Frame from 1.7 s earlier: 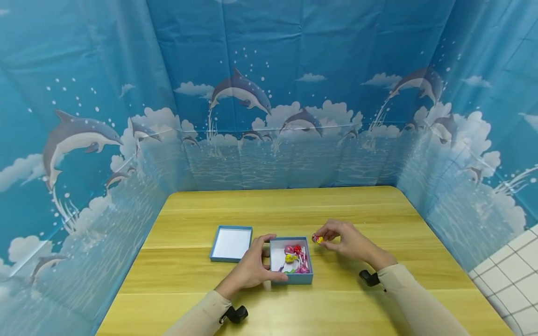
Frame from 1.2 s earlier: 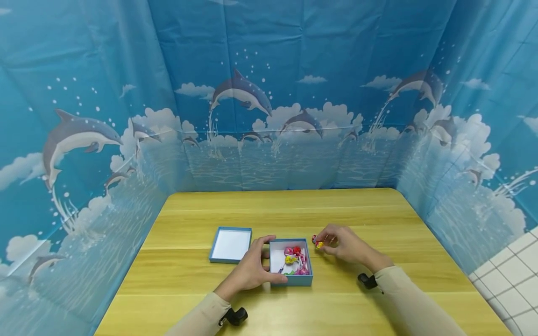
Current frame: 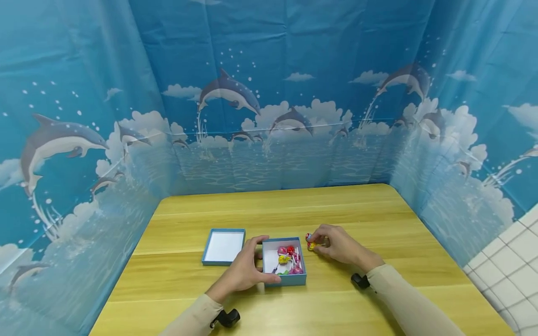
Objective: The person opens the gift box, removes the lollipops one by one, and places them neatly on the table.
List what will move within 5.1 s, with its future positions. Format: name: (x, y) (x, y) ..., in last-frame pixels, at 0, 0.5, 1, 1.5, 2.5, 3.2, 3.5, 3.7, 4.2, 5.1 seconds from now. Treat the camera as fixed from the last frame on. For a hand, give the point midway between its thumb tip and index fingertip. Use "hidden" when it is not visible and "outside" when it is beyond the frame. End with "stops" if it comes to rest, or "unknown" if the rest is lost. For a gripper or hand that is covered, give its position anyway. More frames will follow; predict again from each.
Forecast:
right hand: (320, 245) (320, 244) (307, 243) (292, 251) (282, 262) (279, 270) (279, 274) (281, 274) (279, 271) (284, 267)

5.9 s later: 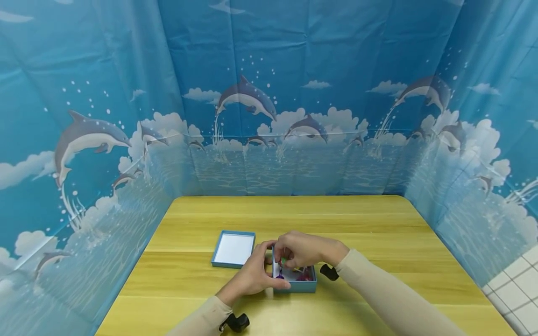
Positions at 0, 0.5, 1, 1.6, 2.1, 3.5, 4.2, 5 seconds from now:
green-wrapped lollipop: (284, 261) (286, 256) (292, 245) (300, 240) (307, 240) (326, 252) (325, 259) (324, 260)
right hand: (289, 264) (291, 257) (297, 246) (303, 241) (312, 241) (331, 254) (332, 261) (329, 261)

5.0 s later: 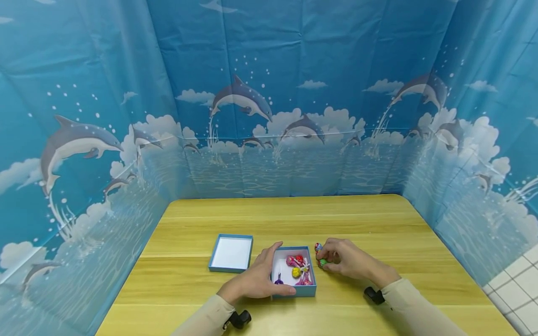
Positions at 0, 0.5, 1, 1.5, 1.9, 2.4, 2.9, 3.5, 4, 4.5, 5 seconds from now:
purple-wrapped lollipop: (279, 281) (279, 281) (279, 281) (279, 281) (279, 281) (279, 281) hidden hidden (280, 271) (281, 268) (283, 264)
right hand: (328, 263) (329, 263) (326, 258) (312, 253) (301, 259) (289, 271) (288, 284) (288, 287) (288, 276) (287, 273) (289, 267)

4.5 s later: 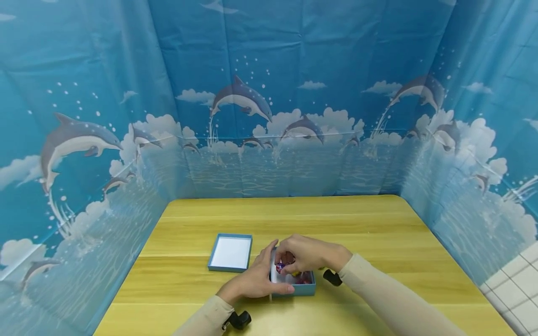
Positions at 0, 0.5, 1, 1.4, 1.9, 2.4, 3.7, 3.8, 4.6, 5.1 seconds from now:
purple-wrapped lollipop: (280, 267) (283, 263) (285, 254) (292, 249) (301, 247) (313, 247) (321, 261) (320, 262) (322, 269) (323, 270)
right hand: (286, 272) (289, 266) (292, 256) (297, 251) (306, 251) (317, 249) (326, 262) (326, 264) (329, 271) (329, 270)

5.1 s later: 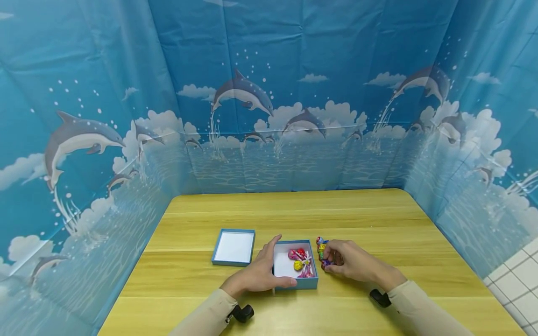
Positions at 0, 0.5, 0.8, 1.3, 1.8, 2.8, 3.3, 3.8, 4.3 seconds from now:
right hand: (332, 264) (333, 265) (334, 265) (326, 257) (312, 253) (304, 269) (304, 274) (302, 273) (300, 266)

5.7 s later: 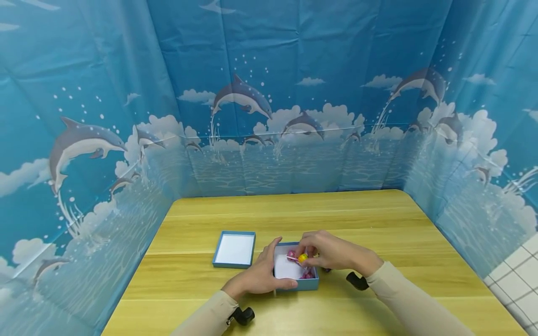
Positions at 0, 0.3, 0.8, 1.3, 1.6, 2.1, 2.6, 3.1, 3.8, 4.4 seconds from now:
yellow-wrapped lollipop with white stick: (303, 258) (308, 256) (316, 257) (320, 259) (324, 262) (329, 268) (330, 273) (329, 277) stops
right hand: (307, 262) (312, 259) (320, 260) (325, 261) (328, 263) (334, 269) (335, 274) (333, 278) (332, 276) (331, 273)

